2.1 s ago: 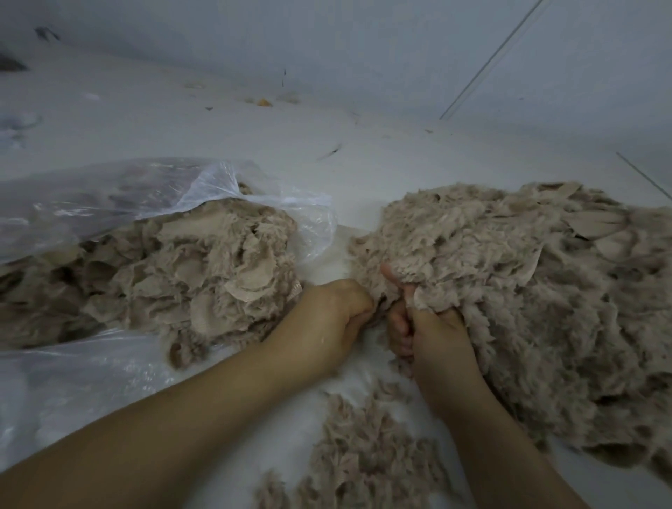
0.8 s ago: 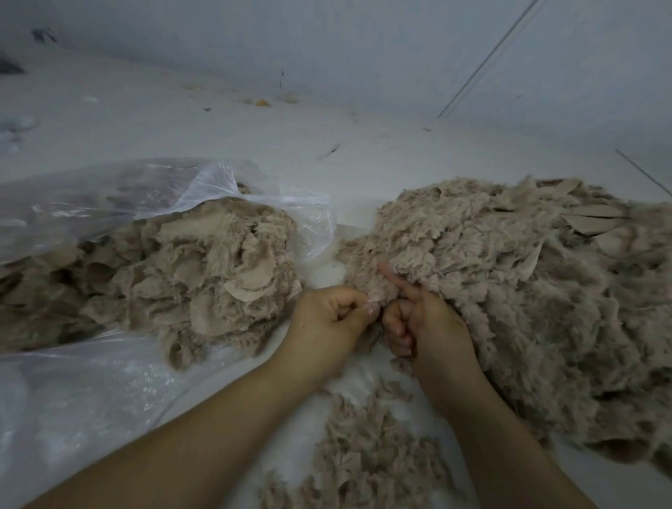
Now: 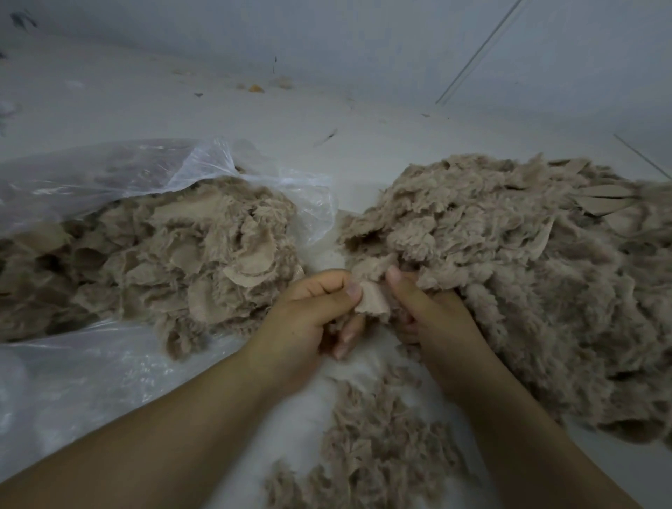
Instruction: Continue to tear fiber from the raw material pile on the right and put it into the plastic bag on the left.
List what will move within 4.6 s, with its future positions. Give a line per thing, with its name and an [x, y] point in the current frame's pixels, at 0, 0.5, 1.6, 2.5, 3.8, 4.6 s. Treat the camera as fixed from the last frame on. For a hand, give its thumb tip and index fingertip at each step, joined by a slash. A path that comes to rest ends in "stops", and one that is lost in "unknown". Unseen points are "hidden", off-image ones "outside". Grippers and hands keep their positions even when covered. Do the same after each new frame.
tan fiber piece: [373, 292] [361, 300] [373, 305] [373, 310] [242, 248] [242, 248]
left hand: [361, 291]/[360, 315] [352, 269]/[362, 304] [369, 307]/[330, 323] [368, 295]/[361, 278] [369, 301]/[367, 320] [383, 307]/[403, 291]
right hand: [391, 273]/[372, 291] [364, 299]/[374, 311] [381, 281]/[370, 276] [377, 283]/[360, 290] [411, 260]/[409, 314] [385, 273]/[375, 296]

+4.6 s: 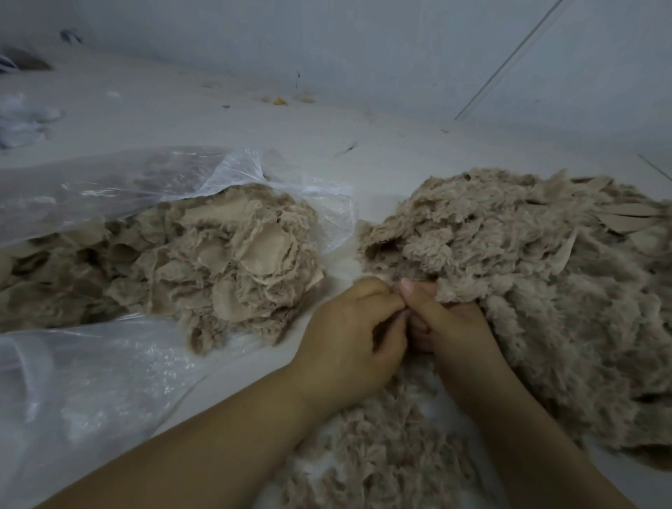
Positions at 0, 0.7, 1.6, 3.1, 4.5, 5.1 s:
tan fiber piece: [388, 308] [384, 308] [425, 312] [391, 313] [396, 293] [374, 288]
left hand: [401, 314]/[422, 299] [366, 265]/[371, 266] [343, 298]/[360, 296] [373, 280]/[378, 294] [401, 311]/[373, 348] [366, 289]/[365, 309]
right hand: [404, 280]/[394, 302] [391, 290]/[396, 316] [431, 311]/[442, 323] [410, 313]/[404, 324] [390, 297]/[382, 285] [406, 279]/[396, 313]

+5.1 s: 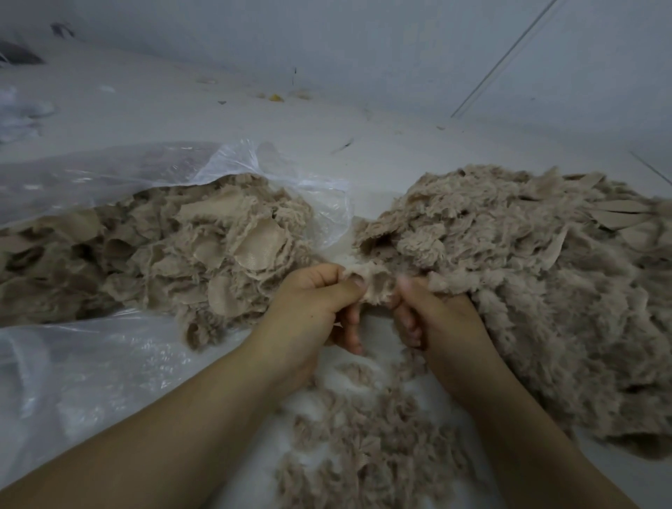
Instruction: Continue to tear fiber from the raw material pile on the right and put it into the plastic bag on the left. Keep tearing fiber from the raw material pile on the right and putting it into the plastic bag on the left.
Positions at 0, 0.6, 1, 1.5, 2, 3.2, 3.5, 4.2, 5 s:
tan fiber piece: [370, 283] [305, 266] [265, 254] [265, 254] hidden hidden hidden hidden hidden
tan fiber piece: hidden [343, 295] [355, 289] [369, 281] [376, 293] [374, 293] [314, 243] [276, 248] [276, 248]
tan fiber piece: hidden hidden hidden hidden hidden hidden [340, 302] [355, 299] [371, 296]
left hand: [361, 284]/[360, 304] [264, 266]/[261, 263] [352, 319]/[362, 317] [365, 277]/[360, 271] [332, 251]/[340, 269] [352, 269]/[359, 271] [286, 226]/[303, 214] [355, 299]/[364, 302] [396, 300]/[374, 296]
right hand: [400, 274]/[391, 307] [389, 280]/[393, 305] [393, 282]/[383, 297] [375, 290]/[382, 307] [394, 288]/[417, 309] [400, 272]/[398, 303] [395, 279]/[395, 305] [382, 294]/[373, 278] [378, 295]/[383, 313]

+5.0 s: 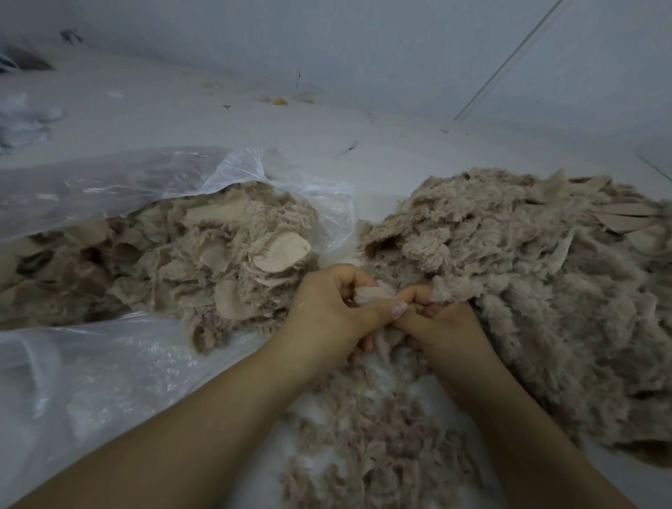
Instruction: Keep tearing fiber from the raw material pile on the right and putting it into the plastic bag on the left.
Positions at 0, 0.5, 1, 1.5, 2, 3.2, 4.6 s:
tan fiber piece: [376, 299] [383, 300] [385, 304] [378, 311] [321, 225] [286, 254] [286, 254]
left hand: [401, 303]/[379, 300] [383, 317]/[382, 295] [379, 291]/[373, 299] [368, 274]/[379, 303] [303, 225]/[308, 231] [375, 295]/[386, 306] [386, 314]/[380, 279]
right hand: [383, 298]/[387, 316] [389, 295]/[402, 312] [395, 295]/[396, 308] [392, 299]/[400, 316] [407, 277]/[397, 299] [435, 259]/[400, 250] [386, 297]/[378, 293]

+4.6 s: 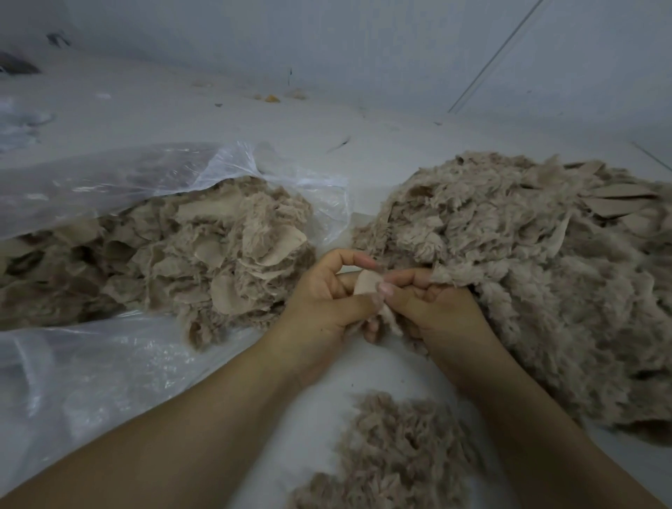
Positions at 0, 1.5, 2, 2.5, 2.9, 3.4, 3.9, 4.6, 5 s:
large heap of tan fiber: [544, 281] [544, 281] [544, 281] [544, 281] [552, 284] [555, 280] [550, 281] [551, 320] [520, 300]
tan fiber piece: [374, 295] [382, 303] [375, 281] hidden hidden hidden hidden hidden hidden
left hand: [383, 304]/[376, 270] [391, 320]/[370, 350] [360, 266]/[366, 271] [294, 246]/[269, 231] [259, 286]/[266, 278] [408, 264]/[391, 229] [412, 275]/[411, 281] [404, 361]/[403, 362] [357, 303]/[367, 252]
right hand: [383, 286]/[374, 284] [393, 283]/[396, 294] [406, 273]/[396, 295] [452, 259]/[409, 289] [453, 265]/[426, 287] [438, 280]/[425, 293] [443, 277]/[430, 295] [449, 323]/[428, 330] [463, 285]/[432, 282]

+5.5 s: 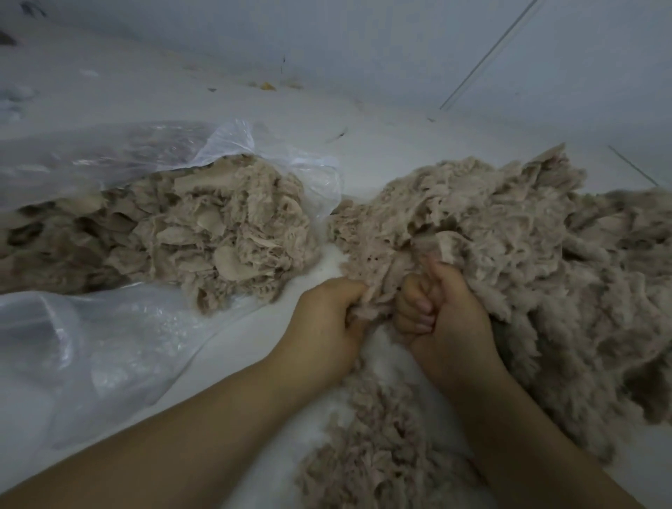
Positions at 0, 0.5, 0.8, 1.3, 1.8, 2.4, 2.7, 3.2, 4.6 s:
tan fiber piece: [376, 299] [379, 284] [376, 277] [364, 271] [358, 274] [361, 268] [365, 269] [365, 264] [367, 285]
left hand: [361, 307]/[358, 318] [369, 299]/[379, 292] [372, 292]/[366, 288] [361, 273]/[354, 290] [344, 258]/[358, 281] [367, 265]/[354, 274] [366, 269]/[370, 295] [358, 250]/[351, 283] [338, 267]/[338, 257]
right hand: [421, 251]/[407, 302] [424, 256]/[374, 250] [413, 256]/[369, 249] [372, 270]/[378, 288] [372, 265]/[355, 281] [364, 278]/[358, 277] [381, 255]/[384, 316] [390, 246]/[391, 306] [375, 281]/[393, 309]

